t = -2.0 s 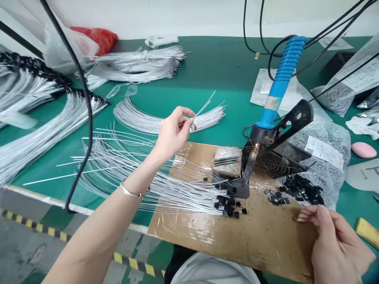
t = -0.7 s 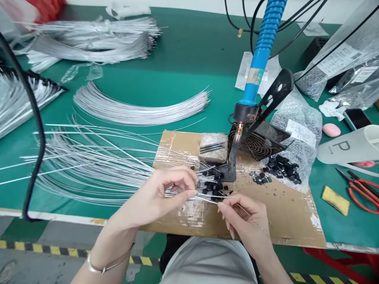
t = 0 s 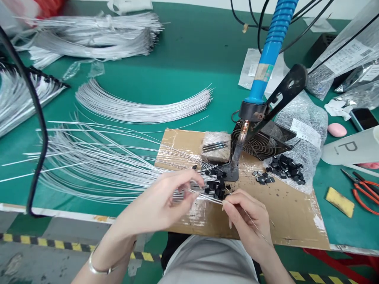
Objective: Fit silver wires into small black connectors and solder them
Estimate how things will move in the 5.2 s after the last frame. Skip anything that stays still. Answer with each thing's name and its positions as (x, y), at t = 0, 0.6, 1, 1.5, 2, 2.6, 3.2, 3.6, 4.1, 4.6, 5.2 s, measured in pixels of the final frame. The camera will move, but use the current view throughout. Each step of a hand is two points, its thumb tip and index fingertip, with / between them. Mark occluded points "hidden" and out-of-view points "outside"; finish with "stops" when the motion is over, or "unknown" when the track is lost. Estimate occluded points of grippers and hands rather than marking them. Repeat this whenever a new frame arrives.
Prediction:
thin solder wire: (252, 222) (261, 208) (258, 207) (260, 205) (261, 206) (261, 205) (260, 205) (260, 208) (260, 210) (258, 209) (259, 207)
left hand: (197, 194)/(204, 194) (223, 191)/(222, 201) (223, 188)/(221, 201) (223, 190)/(223, 203) (223, 192)/(221, 206) (221, 190)/(221, 202) (223, 190)/(222, 202) (224, 190)/(222, 202) (224, 191)/(223, 203) (222, 188)/(223, 198) (222, 190)/(227, 199)
right hand: (225, 202)/(223, 216) (239, 190)/(231, 191) (231, 191)/(226, 191) (232, 193)/(228, 196) (232, 193)/(228, 198) (233, 191)/(226, 195) (234, 191)/(228, 193) (241, 191)/(231, 187) (241, 192)/(232, 187) (230, 193)/(228, 193) (231, 193)/(229, 193)

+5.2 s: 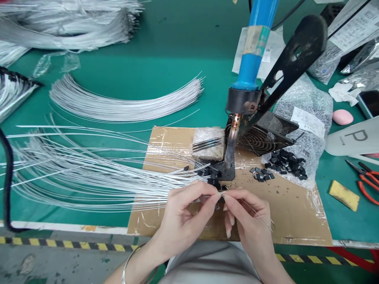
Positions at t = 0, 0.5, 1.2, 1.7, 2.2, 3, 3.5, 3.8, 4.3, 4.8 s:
thin solder wire: (256, 212) (261, 210) (261, 211) (264, 209) (261, 209) (259, 210) (261, 211) (261, 210) (263, 216) (299, 205)
left hand: (215, 194)/(220, 204) (217, 195)/(220, 206) (217, 196)/(221, 205) (218, 197)/(221, 209) (217, 196)/(219, 206) (218, 198)/(219, 209) (219, 198)/(219, 209) (220, 198)/(219, 211) (220, 199)/(219, 212) (217, 195)/(218, 201)
right hand: (226, 197)/(223, 197) (227, 197)/(225, 203) (229, 196)/(225, 200) (229, 197)/(227, 204) (229, 196)/(225, 202) (228, 198)/(226, 204) (229, 199)/(226, 206) (232, 197)/(226, 203) (239, 198)/(226, 197) (277, 176)/(264, 175)

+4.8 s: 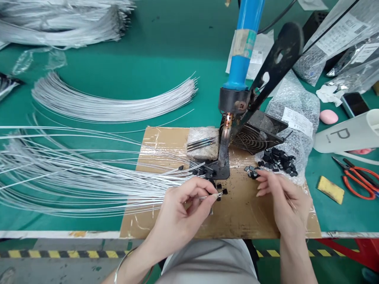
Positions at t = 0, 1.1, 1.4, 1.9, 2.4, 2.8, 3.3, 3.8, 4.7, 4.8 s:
small bunch of silver-white wires: (115, 181) (115, 179) (117, 178) (119, 176) (119, 177) (119, 177) (119, 177) (120, 172) stops
thin solder wire: (290, 200) (282, 208) (273, 208) (267, 206) (262, 207) (261, 207) (261, 211) (253, 209) (252, 200) (252, 200)
small black connector: (253, 172) (243, 187) (234, 191) (229, 189) (223, 189) (221, 189) (220, 184) (219, 176) (217, 169) (217, 170)
left hand: (212, 194)/(213, 200) (212, 190)/(213, 200) (213, 189)/(213, 199) (213, 188)/(214, 196) (214, 191)/(216, 198) (214, 191)/(216, 200) (217, 186)/(218, 195) (216, 177)/(216, 186) (215, 169)/(214, 176) (215, 170)/(214, 177)
right hand: (270, 173)/(257, 173) (245, 182)/(245, 183) (235, 184)/(236, 188) (231, 184)/(231, 189) (227, 184)/(225, 190) (226, 185)/(225, 192) (248, 185)/(229, 177) (236, 186)/(238, 198) (234, 180)/(238, 192) (233, 180)/(239, 192)

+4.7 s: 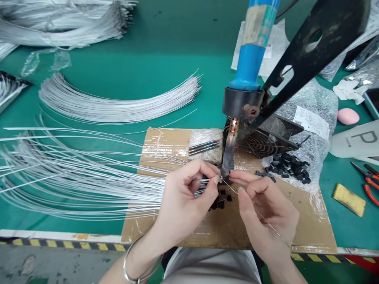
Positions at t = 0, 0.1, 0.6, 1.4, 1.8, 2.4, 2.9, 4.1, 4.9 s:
thin solder wire: (261, 215) (260, 215) (261, 216) (257, 219) (256, 219) (255, 222) (255, 222) stops
right hand: (239, 190)/(244, 204) (239, 190)/(245, 205) (239, 190)/(244, 204) (235, 192)/(241, 205) (234, 192)/(240, 204) (234, 193)/(239, 206) (234, 193)/(238, 206) (233, 192)/(237, 204) (232, 192)/(235, 204)

